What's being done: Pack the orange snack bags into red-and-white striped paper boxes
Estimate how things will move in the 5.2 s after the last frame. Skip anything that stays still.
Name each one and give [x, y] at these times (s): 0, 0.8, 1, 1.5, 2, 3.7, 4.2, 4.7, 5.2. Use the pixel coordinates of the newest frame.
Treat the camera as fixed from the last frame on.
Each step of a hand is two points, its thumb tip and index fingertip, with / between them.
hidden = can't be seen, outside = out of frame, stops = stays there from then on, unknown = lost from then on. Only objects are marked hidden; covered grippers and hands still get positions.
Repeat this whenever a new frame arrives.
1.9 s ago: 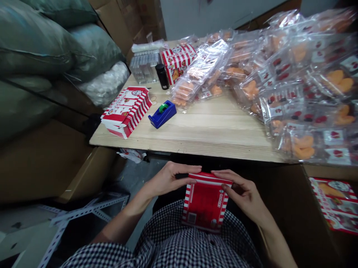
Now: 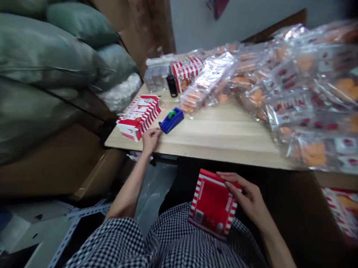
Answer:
red-and-white striped paper box: [213, 203] [236, 182] [239, 182] [237, 183] [251, 190] hidden hidden outside outside
red-and-white striped paper box: [138, 112] [138, 112] [138, 112] [138, 112] [138, 112] [138, 112] [138, 112] [162, 116] [229, 180]
left hand: [163, 132]/[163, 133] [232, 176]/[213, 149] [233, 178]/[212, 152] [227, 176]/[213, 154] [240, 183]/[240, 177] [176, 139]/[172, 126] [147, 116]/[142, 117] [154, 139]/[153, 133] [227, 201]/[214, 167]
right hand: [227, 185]/[221, 181] [240, 189]/[233, 182] [240, 190]/[239, 179] [241, 189]/[233, 174] [258, 188]/[253, 176] unknown

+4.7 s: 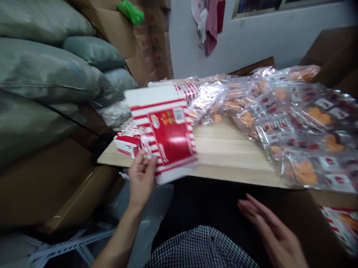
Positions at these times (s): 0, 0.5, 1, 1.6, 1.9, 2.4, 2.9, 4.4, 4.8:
red-and-white striped paper box: [164, 134] [231, 200] [232, 200] [229, 206] [221, 207] [225, 206] [221, 207] [219, 208] [222, 213]
left hand: [157, 157]/[156, 151] [233, 225]/[215, 186] [239, 223]/[229, 198] [221, 211]/[218, 204] [212, 199]/[212, 197] [215, 198]/[213, 197] [203, 187]/[198, 172] [208, 177]/[205, 170] [211, 182]/[218, 181]
right hand: [256, 220]/[249, 195] [245, 201]/[245, 185] [232, 205]/[243, 186] [233, 207]/[232, 199] [226, 209]/[221, 200] [231, 210]/[226, 204] [235, 201]/[229, 190] [237, 183]/[230, 169] [238, 188]/[235, 186]

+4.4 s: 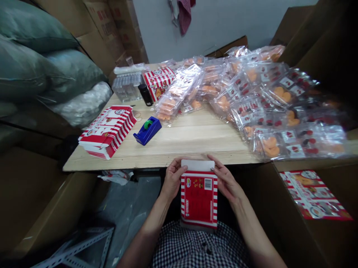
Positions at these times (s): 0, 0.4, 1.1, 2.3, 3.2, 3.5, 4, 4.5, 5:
red-and-white striped paper box: [199, 195] [201, 199] [203, 202] [205, 207] [204, 204] [204, 204] [203, 204] [199, 204] [203, 203]
left hand: [187, 167]/[185, 160] [189, 171]/[196, 169] [196, 178]/[199, 170] [195, 194]/[203, 180] [190, 184]/[196, 172] [187, 182]/[194, 176] [187, 191]/[193, 180] [178, 178]/[184, 175] [146, 145]/[143, 137]
right hand: [214, 168]/[209, 156] [215, 172]/[213, 171] [213, 177]/[206, 169] [217, 191]/[208, 179] [212, 183]/[203, 178] [211, 183]/[202, 178] [210, 184]/[203, 179] [214, 190]/[208, 182] [210, 182]/[206, 173]

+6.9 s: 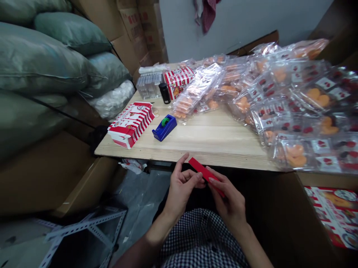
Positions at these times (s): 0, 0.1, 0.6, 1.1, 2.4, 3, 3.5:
red-and-white striped paper box: [206, 177] [207, 177] [215, 195] [208, 186] [218, 145] [229, 141] [213, 149]
clear bag of orange snacks: [193, 93] [193, 93] [193, 93] [193, 93] [190, 131] [199, 135] [160, 157]
left hand: [202, 174]/[189, 154] [203, 173]/[192, 156] [208, 178]/[216, 174] [201, 161]/[198, 142] [168, 94]/[168, 97] [189, 165]/[189, 154] [158, 161]/[152, 159]
right hand: [212, 189]/[208, 181] [213, 189]/[209, 181] [222, 183]/[221, 178] [229, 156]/[228, 155] [219, 150]/[224, 134] [203, 150]/[207, 139] [220, 167]/[205, 137]

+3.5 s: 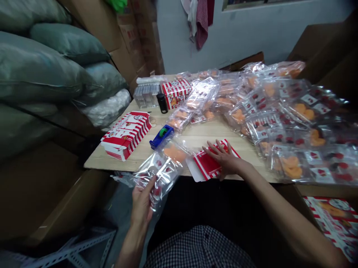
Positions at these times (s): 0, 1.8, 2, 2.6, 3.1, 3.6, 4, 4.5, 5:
red-and-white striped paper box: [213, 161] [218, 176] [209, 197] [220, 222] [218, 217] [226, 219] [220, 226] [226, 227] [219, 223]
clear bag of orange snacks: [159, 171] hidden [194, 174] [227, 201] [218, 211] [226, 212] [220, 217] [227, 217] [220, 211]
right hand: [221, 180]/[204, 148] [204, 188]/[212, 152] [196, 204]/[220, 172] [224, 218]/[252, 189] [236, 210]/[230, 198] [239, 206]/[235, 200] [234, 212]/[230, 206] [241, 212]/[239, 208] [244, 209]/[233, 199]

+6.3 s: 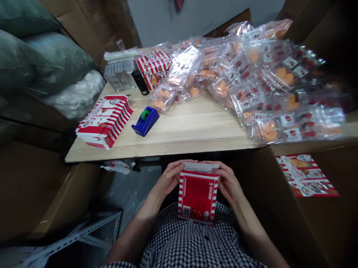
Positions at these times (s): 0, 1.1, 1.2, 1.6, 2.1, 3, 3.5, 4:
left hand: [186, 165]/[192, 160] [192, 173]/[198, 163] [192, 170]/[197, 163] [193, 166]/[198, 164] [190, 176]/[198, 165] [205, 168]/[208, 169] [203, 170]/[206, 174] [185, 174]/[190, 166]
right hand: [213, 168]/[209, 162] [207, 172]/[200, 165] [206, 169]/[200, 164] [205, 167]/[200, 166] [206, 169]/[199, 166] [203, 177]/[200, 154] [204, 177]/[200, 159] [213, 179]/[207, 170]

